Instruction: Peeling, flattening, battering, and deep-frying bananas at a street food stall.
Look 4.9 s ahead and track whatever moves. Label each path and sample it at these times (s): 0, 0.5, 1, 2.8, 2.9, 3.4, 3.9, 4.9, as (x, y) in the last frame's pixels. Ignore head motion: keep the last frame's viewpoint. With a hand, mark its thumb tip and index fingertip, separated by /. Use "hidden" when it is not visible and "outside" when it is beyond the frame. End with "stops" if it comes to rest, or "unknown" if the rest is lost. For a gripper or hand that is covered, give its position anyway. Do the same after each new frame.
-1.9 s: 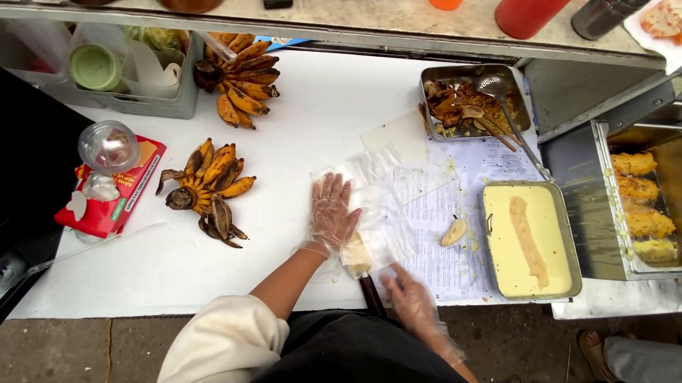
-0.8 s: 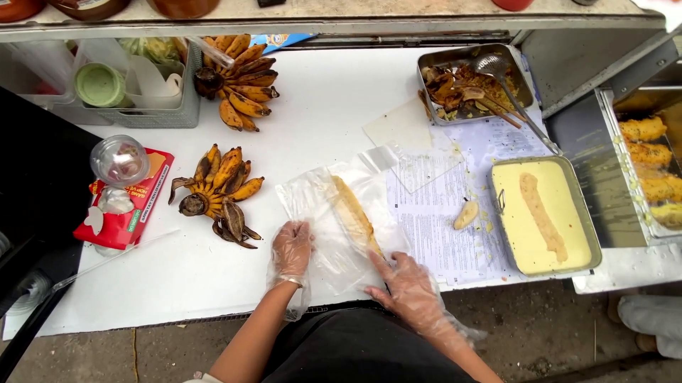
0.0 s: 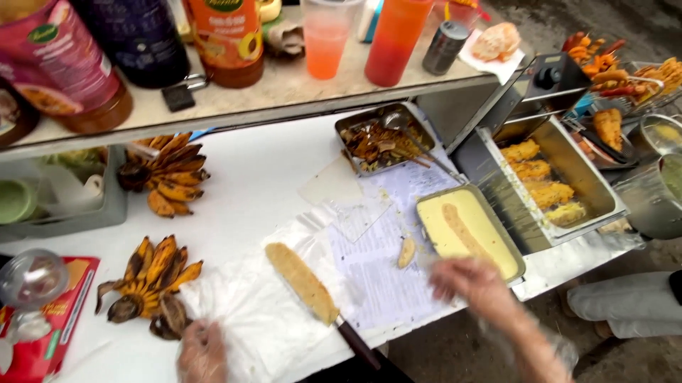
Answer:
clear plastic sheet: (266, 303) (273, 285) stops
pair of brown wooden chopsticks: (410, 155) (446, 167) (493, 182) (548, 156) (566, 147) (609, 135) (599, 167) (637, 178)
battered banana fritter: (519, 151) (519, 151) (519, 151) (513, 157) (524, 156) (544, 145) (546, 150) (546, 150)
battered banana fritter: (530, 170) (530, 170) (530, 170) (530, 170) (530, 170) (530, 170) (547, 168) (594, 157)
right hand: (431, 270)/(426, 272) (413, 155)/(403, 142) (528, 205)/(508, 179) (571, 156)/(562, 166) (577, 152)/(584, 149) (633, 121)/(610, 132) (609, 174)/(599, 168) (660, 187)/(649, 177)

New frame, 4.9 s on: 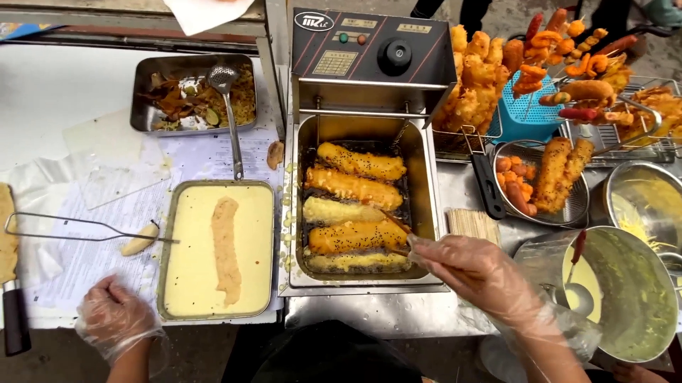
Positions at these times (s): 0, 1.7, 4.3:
pair of brown wooden chopsticks: (421, 243) (421, 270) (392, 187)
left hand: (110, 283)/(119, 283) (109, 288)/(119, 286) (119, 275)/(117, 268)
right hand: (426, 269)/(414, 247) (418, 277)/(402, 266) (394, 183)/(389, 178)

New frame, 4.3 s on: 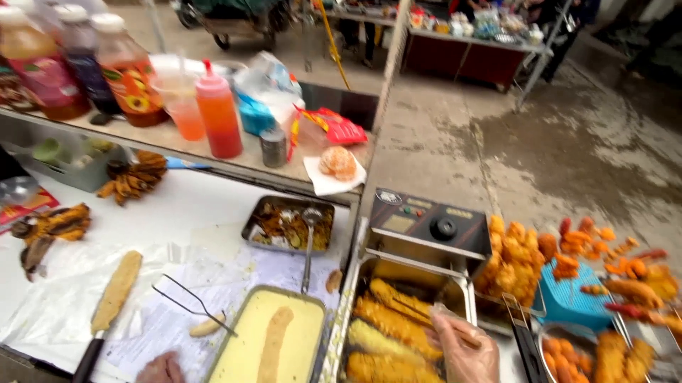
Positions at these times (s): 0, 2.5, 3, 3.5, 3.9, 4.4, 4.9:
pair of brown wooden chopsticks: (435, 322) (482, 379) (410, 378) (345, 377) outside outside outside
right hand: (437, 319)/(433, 315) outside outside outside outside outside outside

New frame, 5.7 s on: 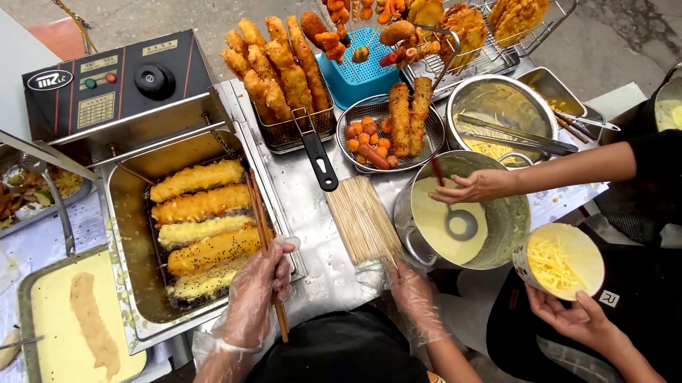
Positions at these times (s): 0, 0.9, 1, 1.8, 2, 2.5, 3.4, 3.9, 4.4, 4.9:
pair of brown wooden chopsticks: (267, 255) (285, 267) (290, 262) (277, 291) (276, 292) (257, 264) (217, 241) (212, 250) (213, 240) (209, 239)
small bunch of bamboo skewers: (390, 261) (421, 287) (402, 274) (299, 296) (293, 300) (263, 268) (240, 253) (228, 256) (235, 251) (234, 252)
bamboo skewer for orange fried balls: hidden hidden hidden hidden hidden (367, 122) (368, 108) (365, 105) (375, 88) (373, 97)
left hand: (279, 244)/(293, 248) (315, 266)/(323, 285) (317, 262)/(326, 260) (311, 301)/(331, 304) (303, 299)/(327, 300) (277, 256)/(294, 262) (248, 241)/(277, 242) (249, 252)/(263, 254) (244, 241)/(271, 243) (242, 240)/(267, 241)
right hand: (389, 267)/(392, 253) (447, 331)/(431, 329) (422, 321)/(398, 312) (310, 254)/(312, 246) (310, 250)/(312, 257) (400, 94)/(396, 104) (372, 92)/(371, 111) (373, 83)/(366, 95) (402, 65)/(394, 73) (397, 74)/(393, 83)

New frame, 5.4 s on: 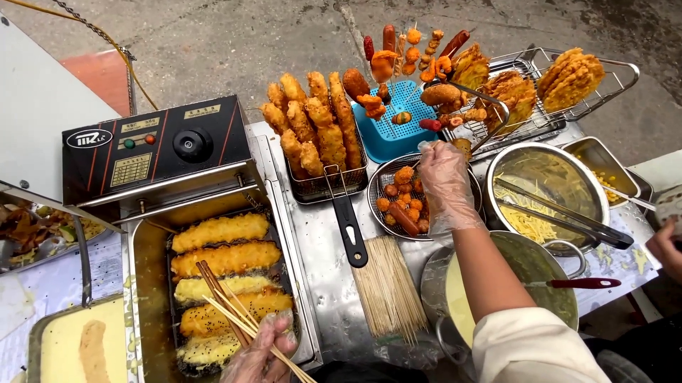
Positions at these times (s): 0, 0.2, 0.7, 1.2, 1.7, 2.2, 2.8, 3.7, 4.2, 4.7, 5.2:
pair of brown wooden chopsticks: (232, 319) (232, 319) (236, 313) (235, 312) (237, 317) (230, 312) (229, 307) (227, 311) (238, 318) (245, 330) (272, 345)
small bunch of bamboo skewers: (256, 335) (258, 336) (262, 334) (258, 329) (257, 331) (250, 328) (252, 324) (251, 328) (260, 330) (261, 331) (291, 352)
bamboo skewer for orange fried balls: (409, 171) (403, 173) (413, 178) (427, 161) (440, 136) (434, 130) (427, 137) (425, 139) (425, 131) (407, 128) (407, 128)
left hand: (267, 322)/(289, 321) (267, 319)/(290, 321) (269, 313)/(294, 315) (268, 318)/(295, 318) (271, 324)/(295, 323) (263, 318)/(290, 320) (264, 314)/(291, 313) (261, 317)/(287, 315) (261, 316)/(290, 314) (264, 321)/(295, 307) (293, 333)/(319, 319)
right hand: (430, 148)/(425, 153) (414, 156)/(413, 164) (415, 212)/(441, 192) (443, 173)/(453, 185) (414, 139)/(416, 140) (410, 130)/(416, 128) (404, 128)/(421, 123) (402, 135)/(417, 124) (407, 130)/(414, 150) (395, 170)/(400, 163) outside

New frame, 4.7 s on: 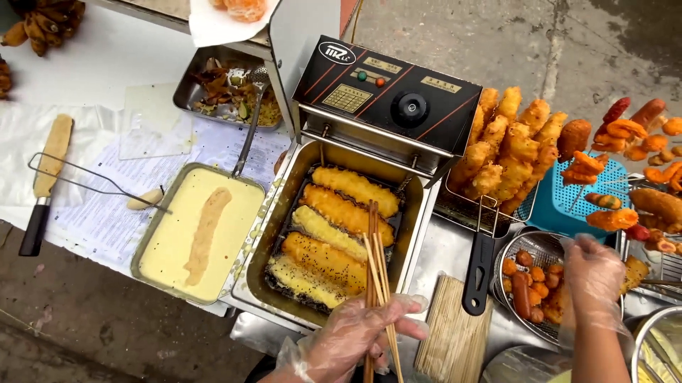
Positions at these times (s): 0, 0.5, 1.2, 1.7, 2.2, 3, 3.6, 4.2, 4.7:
pair of brown wooden chopsticks: (371, 293) (387, 324) (380, 311) (367, 310) (367, 308) (366, 302) (363, 310) (356, 303) (350, 291)
small bunch of bamboo skewers: (385, 305) (404, 345) (392, 338) (388, 329) (386, 334) (381, 329) (380, 337) (374, 327) (366, 319)
single bamboo skewer: hidden hidden outside (542, 331) (605, 285) (574, 311) (611, 309) (610, 296) (609, 284)
left hand: (400, 302)/(421, 306) (422, 333)/(436, 333) (404, 324)/(415, 330) (392, 306)/(402, 309) (391, 308)/(403, 312) (389, 306)/(399, 312) (386, 309)/(399, 315) (379, 305)/(390, 311) (371, 301)/(380, 307)
right hand: (563, 243)/(572, 240) outside/(398, 375) outside outside (632, 283)/(621, 283) (596, 286)/(622, 270) (609, 286)/(619, 261) (643, 267)/(592, 276) (607, 261)/(605, 278)

